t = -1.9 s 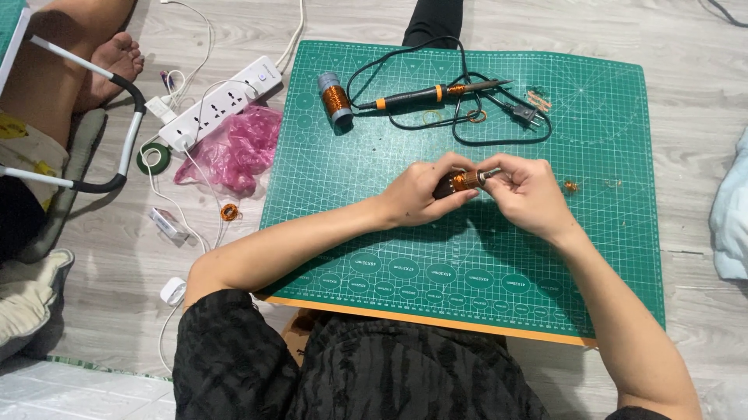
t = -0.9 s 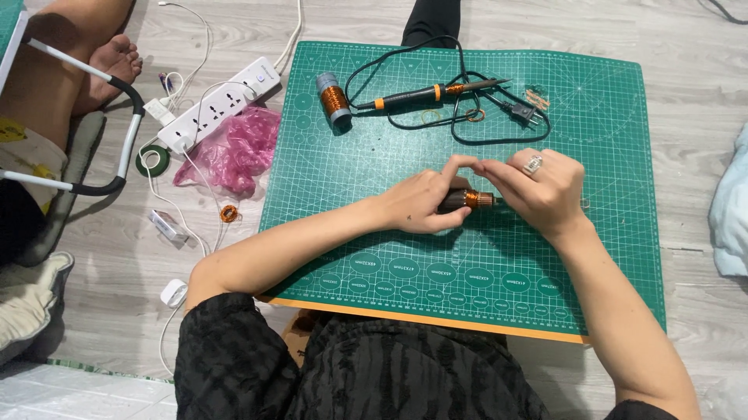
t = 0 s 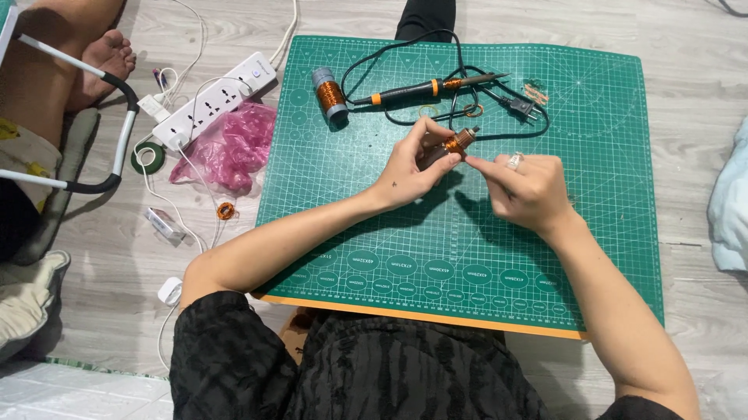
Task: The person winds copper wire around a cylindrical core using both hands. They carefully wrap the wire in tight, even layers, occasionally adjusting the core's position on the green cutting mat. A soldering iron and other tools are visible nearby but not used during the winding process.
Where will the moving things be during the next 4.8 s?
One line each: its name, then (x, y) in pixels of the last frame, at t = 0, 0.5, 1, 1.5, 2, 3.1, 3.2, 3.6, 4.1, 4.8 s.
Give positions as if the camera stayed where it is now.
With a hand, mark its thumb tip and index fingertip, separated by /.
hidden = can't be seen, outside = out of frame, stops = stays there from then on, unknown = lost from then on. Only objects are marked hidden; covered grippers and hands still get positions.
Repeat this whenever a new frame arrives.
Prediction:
motor armature with copper windings: (438, 153) (442, 161) (444, 162) (445, 165) (454, 188) (447, 158) (446, 160) (457, 176) (457, 179) (451, 164)
left hand: (454, 155)/(449, 135) (467, 167)/(460, 139) (465, 169)/(460, 140) (465, 174)/(465, 148) (474, 201)/(480, 178) (464, 165)/(469, 141) (466, 166)/(470, 142) (474, 188)/(479, 168) (471, 193)/(484, 154) (463, 172)/(473, 153)
right hand: (489, 163)/(472, 166) (492, 171)/(473, 173) (477, 188)/(454, 185) (494, 168)/(475, 174) (485, 158)/(488, 160) (482, 164)/(474, 163) (486, 159)/(475, 159) (488, 156)/(488, 152) (481, 163)/(488, 163) (474, 165)/(476, 152)

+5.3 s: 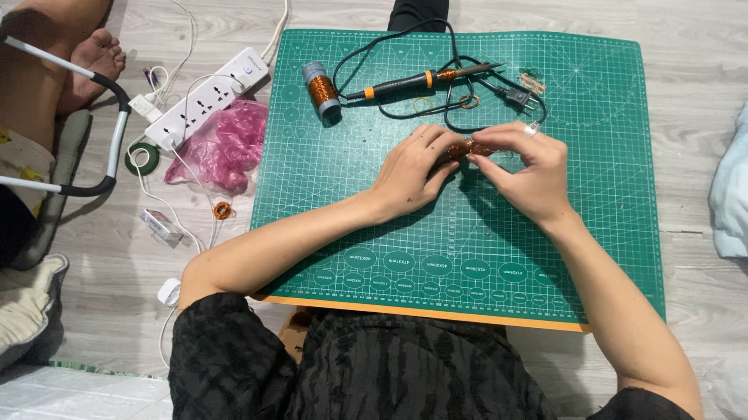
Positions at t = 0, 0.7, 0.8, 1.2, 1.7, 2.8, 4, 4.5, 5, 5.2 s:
motor armature with copper windings: (445, 156) (443, 151) (441, 150) (432, 143) (425, 137) (405, 120) (436, 147) (435, 145) (429, 141) (427, 142)
small tangled coil of copper wire: (479, 149) (472, 149) (472, 153) (469, 168) (512, 170) (560, 123) (575, 157) (566, 163) (557, 163) (554, 163)
left hand: (457, 163)/(468, 145) (450, 153)/(465, 143) (449, 152)/(465, 143) (445, 143)/(457, 135) (439, 133)/(451, 123) (403, 107)/(403, 97) (457, 151)/(465, 138) (452, 146)/(462, 137) (451, 137)/(459, 127) (451, 136)/(457, 129)
right hand: (472, 153)/(475, 137) (475, 154)/(467, 141) (475, 154)/(466, 142) (466, 172)/(461, 148) (499, 136)/(500, 124) (562, 127)/(556, 119) (463, 158)/(467, 143) (473, 159)/(461, 139) (474, 155)/(456, 147) (480, 154)/(458, 147)

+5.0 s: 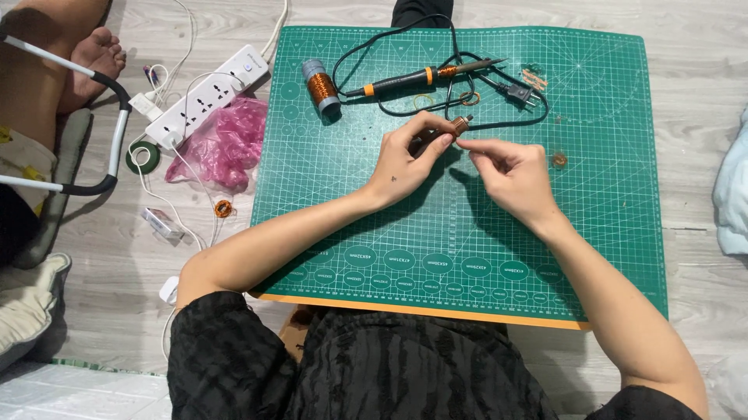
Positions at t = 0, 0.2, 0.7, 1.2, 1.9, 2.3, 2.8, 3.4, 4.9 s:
motor armature with copper windings: (429, 139) (427, 140) (433, 147) (439, 155) (444, 180) (443, 187) (438, 170) (428, 147) (438, 180)
small tangled coil of copper wire: (559, 160) (555, 160) (561, 159) (564, 158) (566, 149) (569, 146) hidden hidden hidden
left hand: (451, 134)/(459, 125) (451, 133)/(457, 126) (462, 143)/(463, 134) (462, 151)/(465, 137) (466, 186)/(468, 172) (463, 200)/(469, 166) (468, 177)/(461, 161) (450, 148)/(449, 129) (465, 190)/(469, 169)
right hand: (474, 152)/(456, 144) (480, 151)/(458, 144) (472, 154)/(461, 147) (476, 159)/(468, 151) (474, 162)/(474, 159) (472, 155)/(480, 159) (467, 170)/(470, 175) (476, 156)/(459, 155) (469, 157)/(477, 165)

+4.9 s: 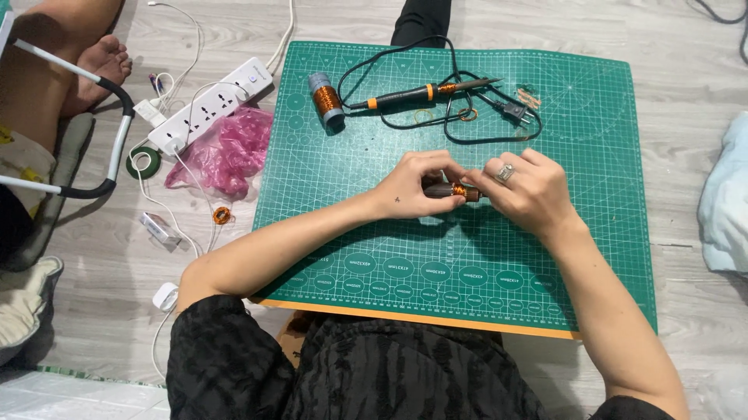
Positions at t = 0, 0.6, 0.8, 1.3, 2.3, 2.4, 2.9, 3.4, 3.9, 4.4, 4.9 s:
motor armature with copper windings: (439, 190) (427, 160) (427, 160) (427, 166) (431, 177) (431, 166) (429, 160) (427, 170) (442, 196) (436, 184) (432, 167)
left hand: (465, 200)/(469, 180) (448, 156)/(448, 144) (443, 147)/(438, 131) (440, 148)/(435, 132) (459, 175)/(460, 163) (455, 160)/(455, 150) (441, 140)/(440, 132) (442, 152)/(443, 142) (462, 207)/(469, 166) (460, 187)/(463, 174) (453, 163)/(453, 150)
right hand: (470, 169)/(478, 176) (470, 170)/(456, 170) (467, 171)/(450, 163) (477, 171)/(456, 169) (461, 180)/(466, 182) (471, 173)/(468, 174) (476, 171)/(460, 172) (487, 170)/(462, 173) (472, 169)/(467, 168) (466, 179)/(469, 179) (471, 175)/(465, 180)

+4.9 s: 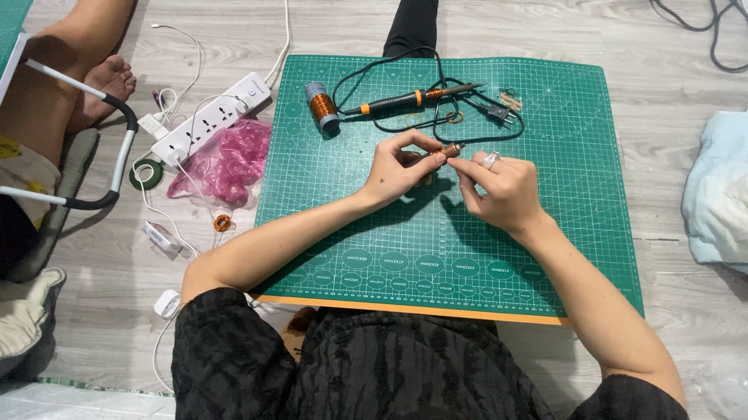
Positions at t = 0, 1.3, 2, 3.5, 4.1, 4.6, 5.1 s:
motor armature with copper windings: (423, 161) (421, 159) (412, 150) stops
small tangled coil of copper wire: hidden hidden (461, 162) (431, 170) (444, 161) stops
left hand: (443, 156)/(443, 144) (437, 142)/(442, 140) (432, 139)/(435, 141) (424, 133)/(425, 137) (427, 134)/(429, 137) (428, 143)/(428, 138) (443, 160)/(429, 146)
right hand: (459, 165)/(454, 170) (452, 166)/(446, 166) (451, 167)/(453, 155) (450, 174)/(442, 171) (467, 155)/(458, 151) (468, 153)/(461, 153) (466, 155)/(460, 158)

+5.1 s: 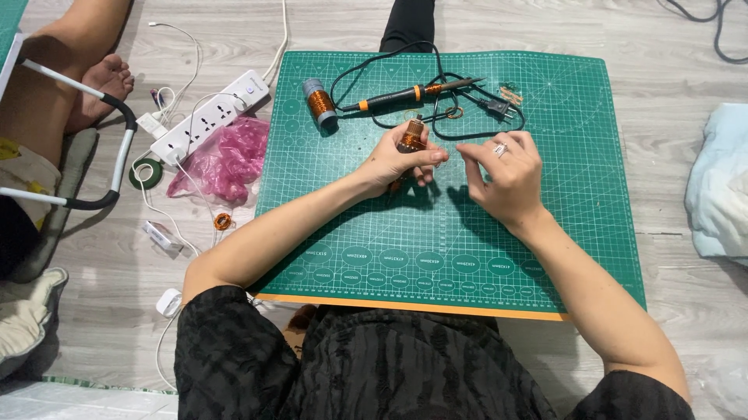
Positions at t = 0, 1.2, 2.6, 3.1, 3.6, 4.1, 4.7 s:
small tangled coil of copper wire: (443, 155) (443, 166) (456, 148) (453, 166) (456, 164) (469, 136) (478, 126)
left hand: (441, 155)/(428, 141) (443, 173)/(435, 149) (443, 156)/(442, 157) (433, 145)/(434, 151) (441, 154)/(441, 160) stops
right hand: (465, 150)/(458, 153) (448, 162)/(445, 155) (464, 150)/(461, 150) (454, 166)/(449, 162) (460, 160)/(459, 157) (472, 145)/(473, 139) (485, 131)/(482, 133)

